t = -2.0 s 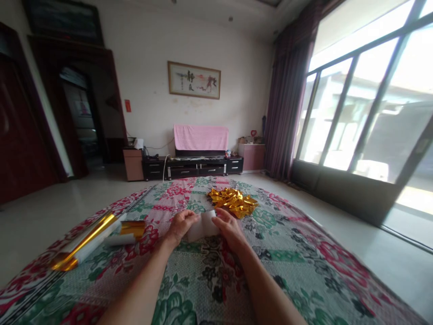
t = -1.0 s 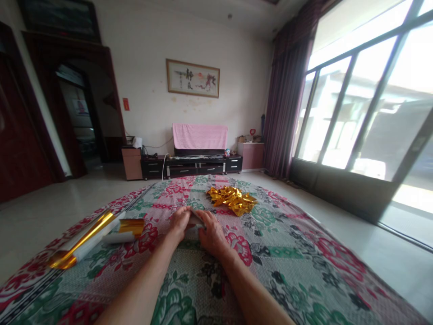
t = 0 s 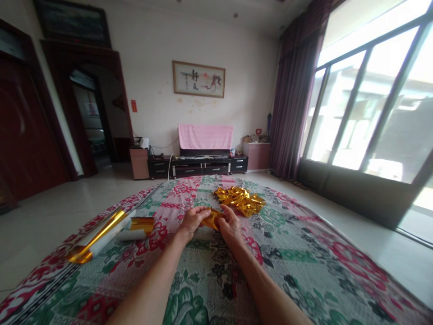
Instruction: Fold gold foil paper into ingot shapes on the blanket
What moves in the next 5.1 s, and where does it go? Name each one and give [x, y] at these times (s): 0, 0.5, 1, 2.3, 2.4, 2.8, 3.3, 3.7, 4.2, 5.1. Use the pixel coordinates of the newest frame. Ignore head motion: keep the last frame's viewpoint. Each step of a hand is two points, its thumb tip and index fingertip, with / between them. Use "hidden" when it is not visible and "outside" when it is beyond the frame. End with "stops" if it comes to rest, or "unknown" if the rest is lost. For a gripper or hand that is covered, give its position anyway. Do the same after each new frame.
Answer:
left hand: [210, 211]/[210, 211] [208, 208]/[207, 206] [210, 220]/[213, 209] [211, 221]/[212, 225] [211, 221]/[214, 224] [213, 228]/[215, 229] [212, 228]/[215, 231] [212, 228]/[215, 230] [210, 229]/[213, 231] [211, 221]/[212, 221]
right hand: [220, 219]/[220, 206] [225, 218]/[224, 206] [223, 220]/[223, 206] [223, 222]/[219, 219] [221, 222]/[217, 223] [221, 224]/[219, 227] [220, 231]/[218, 230] [221, 229]/[217, 230] [222, 230]/[217, 231] [221, 221]/[219, 222]

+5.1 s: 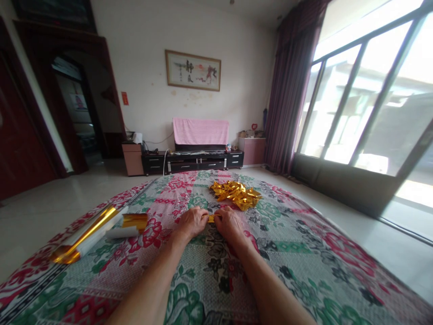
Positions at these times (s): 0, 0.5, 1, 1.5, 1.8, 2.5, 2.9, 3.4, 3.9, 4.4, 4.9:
small gold foil sheet with white backing: [211, 218] [211, 219] [212, 220] [211, 221] [213, 215] [212, 212] stops
left hand: [207, 216]/[208, 216] [207, 216]/[208, 217] [204, 218]/[206, 218] [205, 216]/[206, 217] [207, 213]/[207, 215] [206, 210]/[208, 210] [206, 211]/[208, 211] [210, 211]/[209, 200] [210, 211]/[211, 203] stops
right hand: [217, 215]/[215, 216] [218, 217]/[217, 218] [220, 218]/[219, 218] [220, 217]/[218, 217] [221, 215]/[218, 213] [220, 212]/[216, 207] [220, 211]/[217, 210] [219, 208]/[218, 207] stops

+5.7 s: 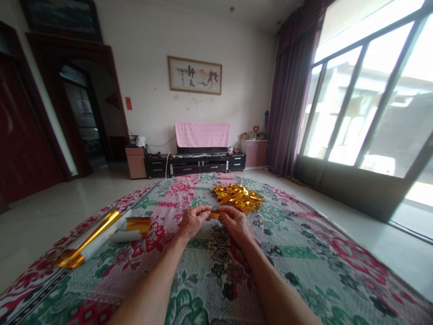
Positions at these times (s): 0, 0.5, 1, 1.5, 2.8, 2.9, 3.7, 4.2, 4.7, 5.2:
small gold foil sheet with white backing: [214, 215] [213, 217] [210, 222] stops
left hand: [210, 212]/[212, 208] [208, 213]/[211, 210] [206, 218]/[212, 217] [206, 219]/[210, 210] [205, 221]/[208, 222] [205, 221]/[208, 222] [205, 223]/[206, 222] [200, 224]/[206, 223] [208, 223]/[206, 222] [201, 223]/[205, 220]
right hand: [221, 212]/[218, 211] [220, 213]/[217, 210] [217, 220]/[211, 220] [219, 220]/[214, 220] [219, 221]/[214, 224] [219, 220]/[214, 224] [216, 222]/[215, 222] [220, 221]/[214, 224] [216, 222]/[215, 222] [218, 222]/[215, 220]

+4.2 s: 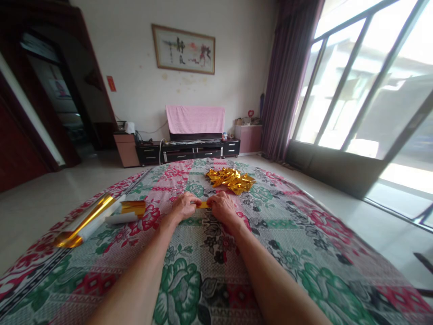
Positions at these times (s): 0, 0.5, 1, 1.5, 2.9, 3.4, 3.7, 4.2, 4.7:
left hand: [194, 205]/[200, 204] [202, 204]/[200, 203] [195, 204]/[199, 201] [195, 204]/[200, 201] [196, 198]/[200, 197] [197, 196]/[202, 195] [197, 197]/[203, 195] [197, 201]/[200, 201] [197, 203]/[201, 202]
right hand: [213, 202]/[208, 204] [209, 203]/[209, 203] [211, 203]/[208, 201] [211, 203]/[209, 202] [213, 199]/[211, 196] [213, 198]/[209, 197] [213, 198]/[209, 198] [212, 201]/[209, 201] [210, 207]/[208, 202]

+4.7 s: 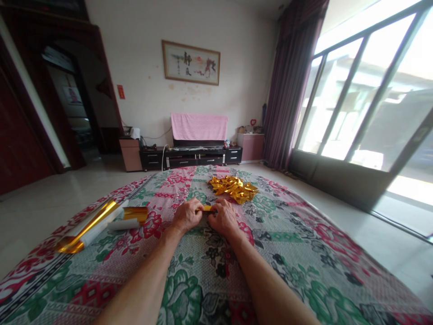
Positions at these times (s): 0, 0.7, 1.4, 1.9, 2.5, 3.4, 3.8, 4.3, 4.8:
left hand: [199, 211]/[203, 211] [200, 213]/[206, 213] [199, 214]/[206, 215] [200, 214]/[203, 216] [198, 213]/[203, 215] [197, 206]/[204, 195] [202, 206]/[205, 188] [201, 200]/[202, 198] [201, 204]/[204, 197]
right hand: [212, 216]/[210, 211] [214, 215]/[212, 213] [214, 214]/[210, 211] [212, 214]/[209, 218] [215, 206]/[211, 202] [209, 211]/[208, 201] [209, 203]/[208, 194] [212, 200]/[210, 198] [212, 203]/[208, 202]

